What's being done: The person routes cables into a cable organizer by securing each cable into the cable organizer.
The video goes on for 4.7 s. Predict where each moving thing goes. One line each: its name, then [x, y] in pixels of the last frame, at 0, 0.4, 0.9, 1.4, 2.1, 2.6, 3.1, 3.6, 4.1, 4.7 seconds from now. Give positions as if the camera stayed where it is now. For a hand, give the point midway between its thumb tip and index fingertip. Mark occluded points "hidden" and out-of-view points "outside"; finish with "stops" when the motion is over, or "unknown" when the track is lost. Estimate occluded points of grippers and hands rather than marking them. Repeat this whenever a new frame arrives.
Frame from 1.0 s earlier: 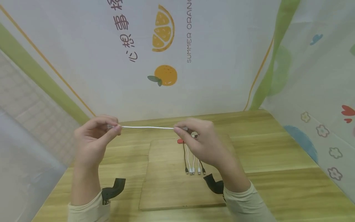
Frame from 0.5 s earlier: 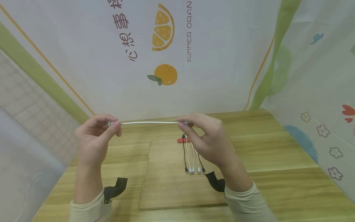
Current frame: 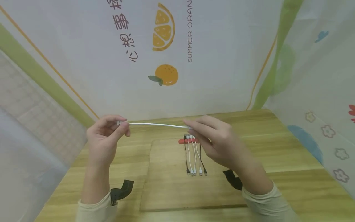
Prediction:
short white USB cable: [156, 125] [174, 129] [201, 135] [205, 142] [204, 148] [205, 150] [205, 150] [205, 151] [205, 151] hidden
left hand: [124, 124] [153, 106] [196, 112] [199, 126] [198, 135] stops
right hand: [184, 128] [191, 150] [202, 157] [209, 163] [205, 169] [207, 172] stops

